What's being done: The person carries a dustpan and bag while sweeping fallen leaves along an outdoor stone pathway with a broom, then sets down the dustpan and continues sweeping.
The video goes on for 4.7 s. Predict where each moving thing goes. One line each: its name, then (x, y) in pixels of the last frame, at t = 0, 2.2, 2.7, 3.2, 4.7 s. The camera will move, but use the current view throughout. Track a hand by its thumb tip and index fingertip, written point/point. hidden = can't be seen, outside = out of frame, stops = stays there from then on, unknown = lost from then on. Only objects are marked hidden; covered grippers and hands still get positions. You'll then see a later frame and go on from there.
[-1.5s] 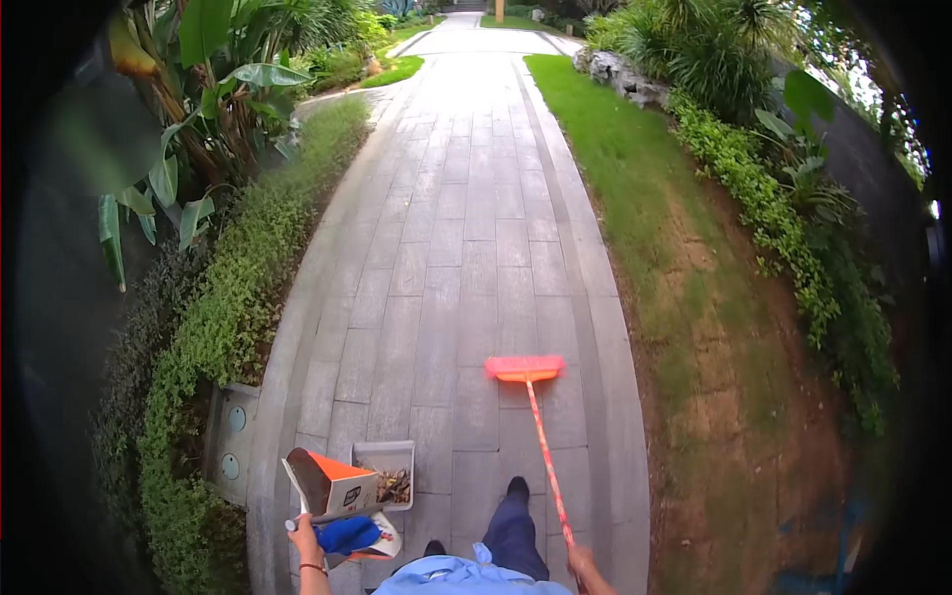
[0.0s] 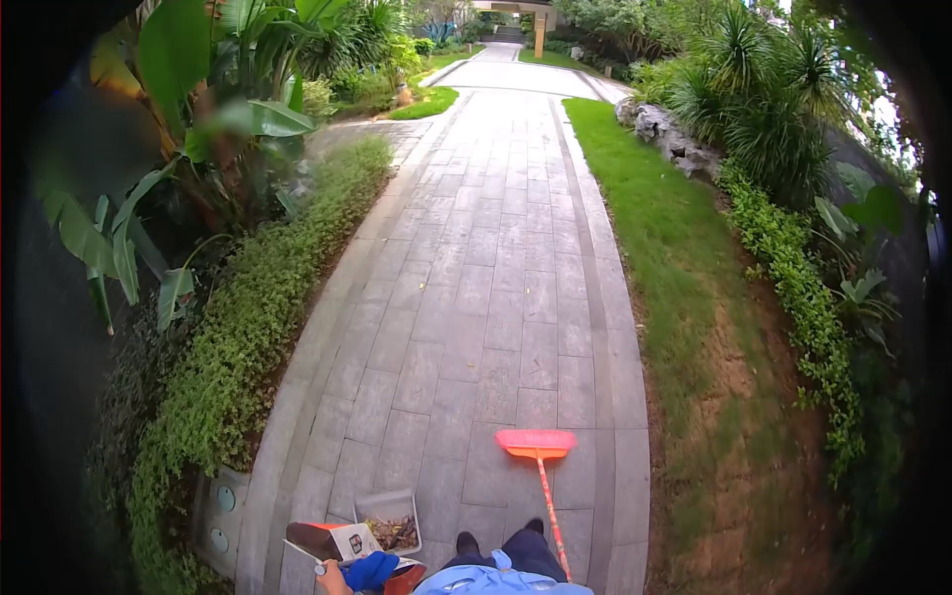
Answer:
orange broom with patterned handle: (546, 486) hidden hidden (525, 238) (563, 262)
gray long-handled dustpan: (388, 524) hidden hidden (431, 256) (479, 234)
white and orange bag with blue cloth: (347, 550) hidden hidden (399, 266) (459, 222)

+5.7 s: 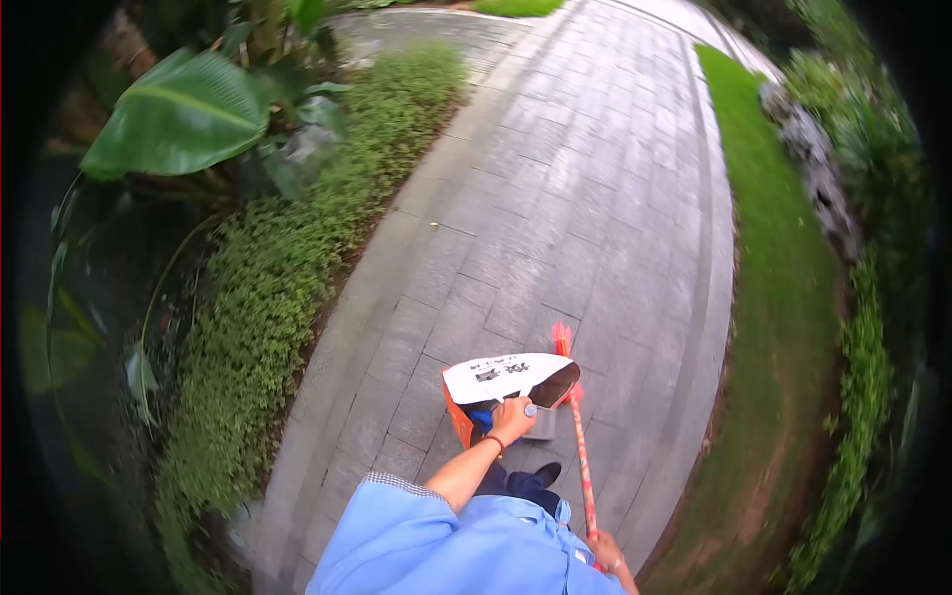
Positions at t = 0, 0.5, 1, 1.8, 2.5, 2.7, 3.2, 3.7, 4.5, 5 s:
orange broom with patterned handle: (580, 434) (566, 336) (561, 207) (505, 103) (471, 145) (475, 140) (494, 102) (529, 51) (504, 52) (509, 45)
gray long-handled dustpan: (535, 422) (474, 351) (416, 247) (421, 179) (412, 180) (419, 184) (423, 166) (442, 100) (462, 63) (463, 64)
white and orange bag with blue cloth: (503, 387) (430, 357) (376, 282) (392, 203) (380, 204) (385, 205) (388, 186) (412, 110) (440, 68) (439, 69)
left hand: (528, 410)/(527, 408) (424, 359)/(422, 359) (378, 280)/(375, 281) (391, 217)/(388, 216) (388, 208)/(387, 209) (390, 209)/(390, 209) (387, 193)/(385, 193) (415, 111)/(412, 111) (444, 70)/(442, 70) (440, 70)/(439, 71)
right hand: (582, 544)/(582, 543) (616, 454)/(614, 452) (608, 266)/(611, 268) (521, 127)/(522, 129) (556, 153)/(558, 156) (526, 160)/(529, 165) (549, 114)/(552, 115) (555, 62)/(558, 65) (523, 61)/(523, 62) (564, 41)/(564, 45)

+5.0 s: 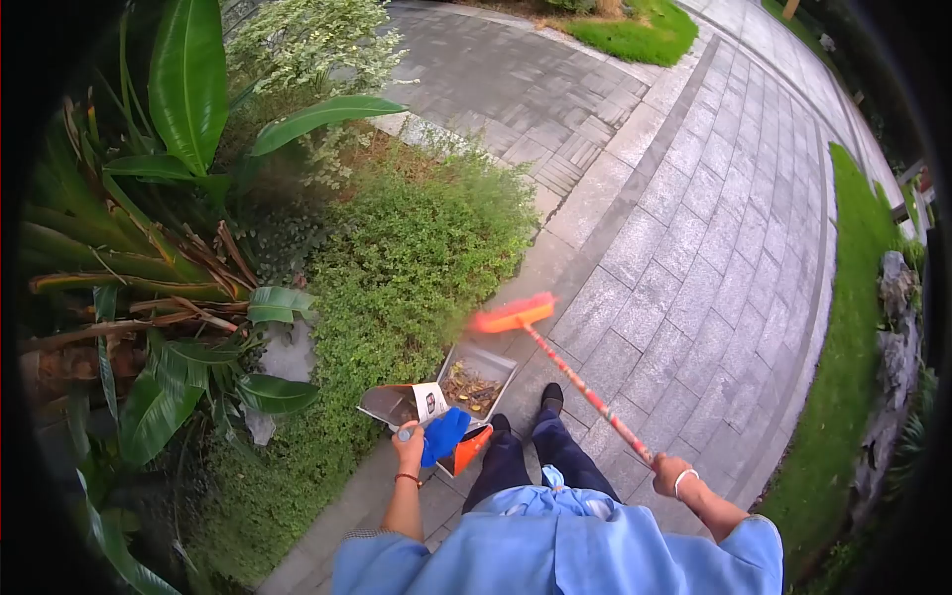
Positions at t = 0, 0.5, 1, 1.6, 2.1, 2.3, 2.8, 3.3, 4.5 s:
orange broom with patterned handle: (573, 376) (528, 431) (597, 443) (693, 454) (746, 393) (769, 364) (825, 284) (826, 233) (842, 151)
gray long-handled dustpan: (474, 382) (463, 412) (492, 433) (556, 435) (691, 381) (732, 346) (797, 258) (791, 201) (805, 117)
white and orange bag with blue cloth: (419, 415) (412, 437) (430, 450) (494, 442) (654, 371) (703, 330) (781, 248) (778, 187) (795, 103)
left hand: (419, 427)/(419, 423) (406, 449)/(404, 444) (412, 455)/(411, 449) (484, 437)/(477, 432) (653, 365)/(649, 370) (700, 323)/(695, 329) (778, 247)/(776, 246) (776, 183)/(774, 183) (794, 97)/(790, 96)
right hand: (659, 479)/(659, 467) (581, 516)/(585, 502) (594, 522)/(597, 512) (655, 544)/(655, 542) (724, 483)/(717, 493) (755, 449)/(750, 459) (826, 353)/(823, 363) (833, 286)/(834, 295) (850, 178)/(850, 180)

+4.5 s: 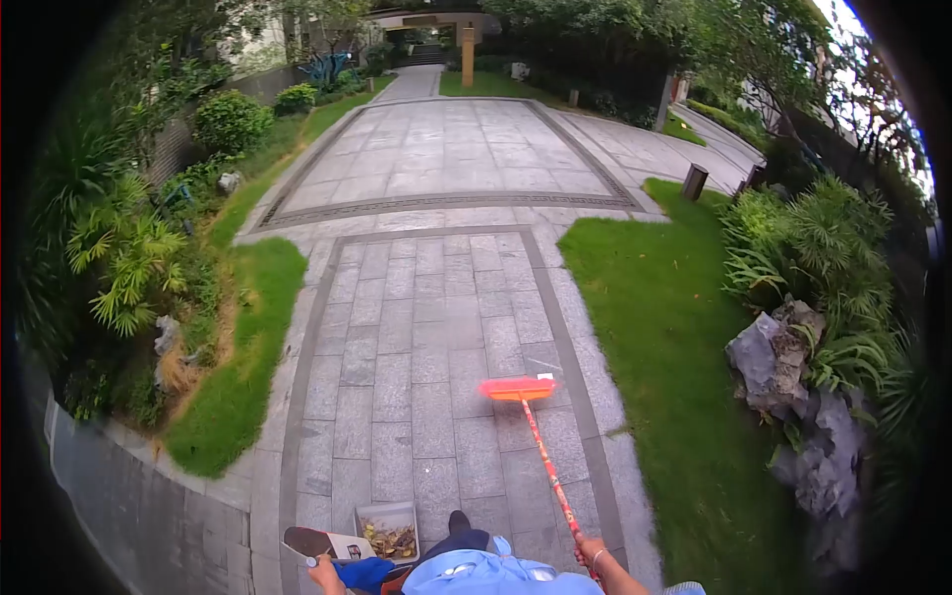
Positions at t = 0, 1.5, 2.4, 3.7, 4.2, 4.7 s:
orange broom with patterned handle: (543, 454) (521, 240) hidden (567, 177) (575, 147) (582, 146)
gray long-handled dustpan: (388, 533) (449, 227) hidden (518, 149) (530, 135) (541, 129)
white and orange bag with blue cloth: (339, 555) (420, 228) hidden (499, 139) (514, 129) (528, 124)
left hand: (324, 555)/(319, 553) (408, 224)/(406, 225) unknown
right hand: (577, 537)/(574, 553) (539, 267)/(542, 283) unknown

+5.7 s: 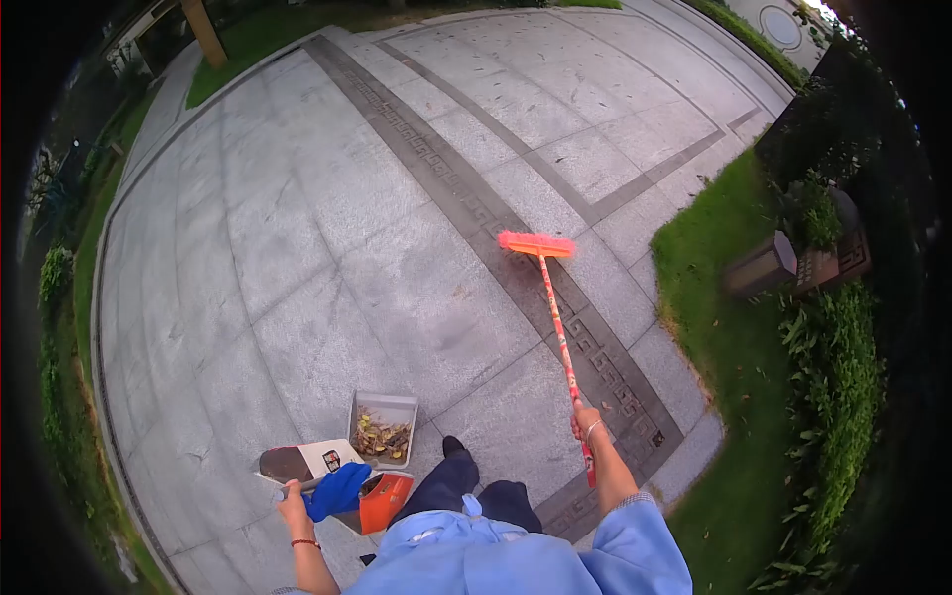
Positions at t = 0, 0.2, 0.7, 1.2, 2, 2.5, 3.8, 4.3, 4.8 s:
orange broom with patterned handle: (561, 335) (543, 362) (514, 246) (520, 240) (613, 232) (629, 325) (562, 105) (553, 144) (545, 92)
gray long-handled dustpan: (382, 430) (366, 394) (377, 340) (383, 272) (442, 172) (493, 159) (450, 127) (457, 119) (464, 101)
white and orange bag with blue cloth: (327, 472) (313, 437) (326, 350) (335, 265) (402, 131) (472, 101) (428, 84) (435, 79) (443, 62)
left hand: (297, 484)/(295, 480) (296, 454)/(293, 451) (291, 362)/(287, 364) (312, 267)/(310, 268) (385, 114)/(380, 124) (447, 72)/(443, 76) (419, 86)/(419, 87) (424, 76)/(422, 77) (435, 58)/(433, 60)
right hand: (575, 399)/(573, 419) (571, 475)/(567, 495) (540, 302)/(543, 319) (554, 318)/(561, 333) (562, 250)/(555, 257) (581, 318)/(580, 320) (558, 129)/(566, 133) (576, 171)/(581, 176) (563, 107)/(569, 117)

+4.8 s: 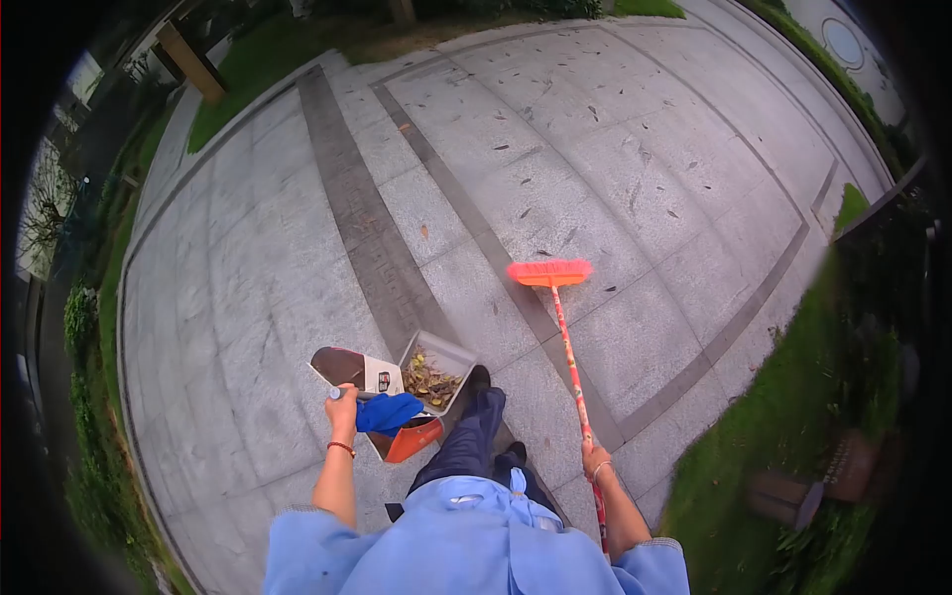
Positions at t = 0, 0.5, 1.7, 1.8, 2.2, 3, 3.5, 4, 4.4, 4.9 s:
orange broom with patterned handle: (573, 367) (520, 354) (597, 226) (599, 230) (576, 232) (570, 236) (569, 228) (563, 156) (487, 78) (461, 40)
gray long-handled dustpan: (436, 373) (445, 320) (438, 312) (439, 311) (436, 307) (436, 307) (436, 307) (436, 307) (436, 307) hidden
white and orange bag with blue cloth: (370, 388) (376, 293) (392, 283) (387, 281) (384, 252) (378, 259) (353, 226) (370, 156) (376, 124) (368, 90)
left hand: (354, 388)/(352, 385) (377, 310)/(373, 309) (358, 305)/(356, 307) (353, 299)/(353, 300) (368, 274)/(360, 275) (344, 279)/(338, 274) (331, 238)/(328, 235) (341, 169)/(338, 167) (353, 135)/(352, 136) (347, 97)/(347, 98)
right hand: (583, 442)/(586, 458) (548, 454)/(555, 471) (615, 289)/(616, 305) (617, 289)/(618, 305) (599, 305)/(602, 316) (588, 299)/(587, 311) (598, 292)/(600, 303) (592, 194)/(594, 203) (528, 91)/(527, 97) (494, 45)/(495, 49)

